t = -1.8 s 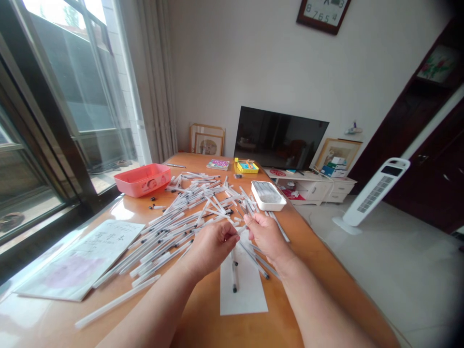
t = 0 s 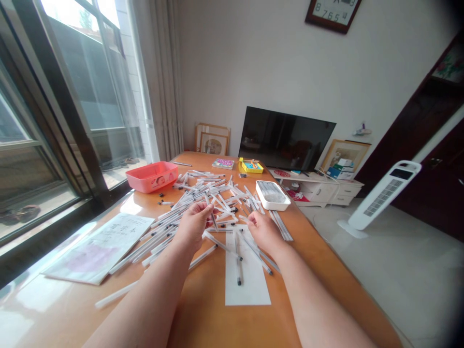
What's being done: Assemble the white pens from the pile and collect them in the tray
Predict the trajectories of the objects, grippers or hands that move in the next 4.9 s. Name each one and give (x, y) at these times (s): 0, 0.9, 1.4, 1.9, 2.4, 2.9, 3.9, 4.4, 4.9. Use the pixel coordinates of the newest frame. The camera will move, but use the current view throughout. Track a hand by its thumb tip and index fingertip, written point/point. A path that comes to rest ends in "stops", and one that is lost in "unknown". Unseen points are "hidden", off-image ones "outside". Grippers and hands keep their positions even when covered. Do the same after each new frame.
white translucent pen: (212, 216) (225, 219) (231, 219) (234, 219) (234, 219) (236, 220) (290, 222) (288, 223) (286, 225)
left hand: (217, 205)/(213, 210) (220, 205)/(213, 210) (225, 207)/(219, 211) (225, 207)/(220, 211) (225, 207)/(221, 211) (230, 208)/(226, 212) (222, 206)/(218, 208) (223, 206)/(218, 208) (219, 205)/(214, 207)
right hand: (250, 224)/(248, 224) (235, 232)/(237, 232) (237, 226)/(238, 227) (239, 222)/(239, 225) (240, 223)/(241, 225) (240, 224)/(240, 227) (290, 231)/(297, 232) unknown

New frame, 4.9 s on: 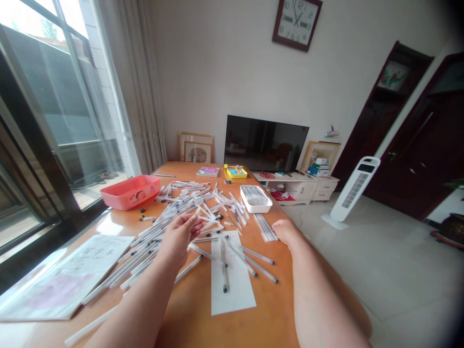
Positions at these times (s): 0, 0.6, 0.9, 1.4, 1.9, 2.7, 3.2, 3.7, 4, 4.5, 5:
left hand: (200, 216)/(196, 218) (192, 214)/(189, 216) (187, 214)/(184, 215) (180, 215)/(178, 216) (176, 215)/(174, 216) (191, 212)/(193, 215) (187, 212)/(191, 215) (185, 211)/(188, 214) stops
right hand: (270, 228)/(271, 232) (248, 231)/(249, 232) (243, 227)/(242, 228) (229, 228)/(228, 227) (219, 226)/(219, 226) (224, 220)/(225, 223) (239, 229)/(240, 229) (230, 222)/(228, 220) (224, 221)/(220, 219) (219, 222)/(215, 220) unknown

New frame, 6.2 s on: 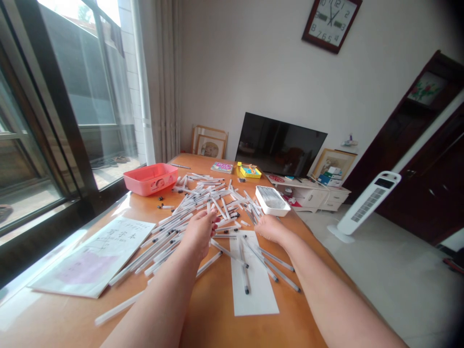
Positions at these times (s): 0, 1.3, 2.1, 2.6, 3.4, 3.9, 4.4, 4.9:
white translucent pen: hidden (245, 213) (255, 221) (247, 226) (218, 220) (215, 221) (216, 221) (233, 229)
left hand: (221, 211)/(219, 215) (233, 212)/(237, 219) (239, 215)/(245, 246) (241, 216)/(243, 248) (221, 205)/(223, 227) (216, 205)/(221, 225) (218, 206)/(224, 227) (235, 217)/(238, 240)
right hand: (254, 230)/(259, 231) (257, 215)/(253, 213) (281, 208)/(275, 212) (257, 217)/(250, 216) (251, 224)/(247, 224) (236, 227)/(240, 231) (239, 230)/(239, 230) (252, 223)/(251, 224)

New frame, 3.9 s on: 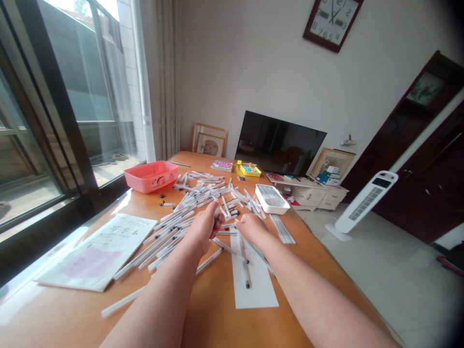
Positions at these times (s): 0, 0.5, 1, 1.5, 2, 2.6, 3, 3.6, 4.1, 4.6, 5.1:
white translucent pen: (217, 217) (218, 217) (235, 226) (244, 224) (244, 225) (243, 227) (243, 227) (244, 227) (243, 226) (246, 227) (247, 228)
left hand: (218, 202)/(222, 221) (220, 202)/(225, 223) (236, 214)/(239, 236) (244, 221)/(243, 244) (244, 222)/(243, 244) (242, 225)/(240, 245) (243, 226)/(239, 245) (245, 223)/(240, 243) (247, 224)/(241, 245) (247, 223)/(247, 242) (257, 234)/(249, 242)
right hand: (237, 224)/(241, 228) (239, 227)/(239, 227) (253, 219)/(252, 220) (253, 224)/(252, 223) (251, 226)/(250, 225) (251, 229)/(247, 228) (250, 228)/(250, 235) (254, 223)/(253, 232) (249, 222)/(256, 237) (253, 222)/(253, 230) (253, 220)/(258, 230)

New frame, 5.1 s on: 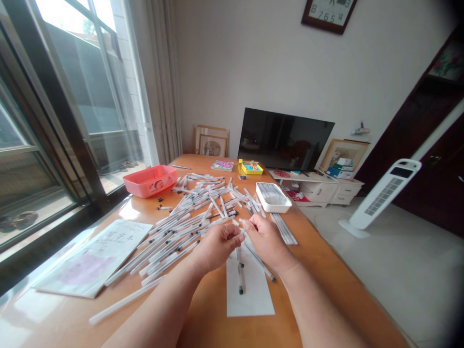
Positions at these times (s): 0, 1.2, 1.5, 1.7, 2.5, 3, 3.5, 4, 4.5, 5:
white translucent pen: (239, 231) (239, 230) (231, 248) (231, 247) (238, 231) (239, 230) (238, 238) (211, 223) stops
left hand: (248, 237)/(241, 245) (247, 231)/(240, 241) (247, 229)/(247, 241) (248, 231)/(243, 241) (246, 229)/(241, 241) (243, 227)/(245, 239) (244, 230)/(242, 238) (216, 207)/(215, 212) stops
right hand: (245, 222)/(252, 232) (247, 217)/(248, 226) (248, 219)/(246, 223) (248, 219)/(247, 225) (247, 217)/(247, 222) (248, 217)/(247, 220) (248, 216)/(245, 219) (254, 217)/(251, 216) (249, 227)/(245, 229) (255, 224)/(251, 216)

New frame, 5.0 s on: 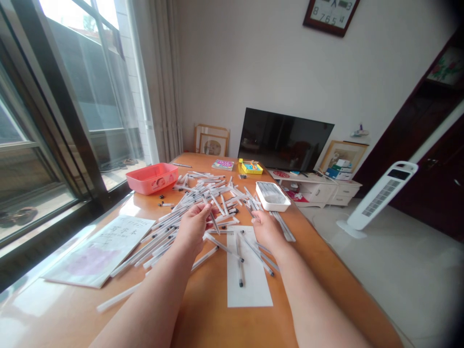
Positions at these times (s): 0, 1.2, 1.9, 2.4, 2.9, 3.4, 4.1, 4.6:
white translucent pen: (214, 220) (219, 216) (224, 218) (227, 217) (228, 217) (234, 215) (277, 224) (291, 212)
right hand: (255, 221)/(251, 214) (237, 222)/(241, 224) (234, 224)/(234, 225) (235, 218)/(236, 222) (235, 219)/(236, 222) (246, 218)/(247, 217) (274, 206)/(274, 209) (292, 213)/(293, 216)

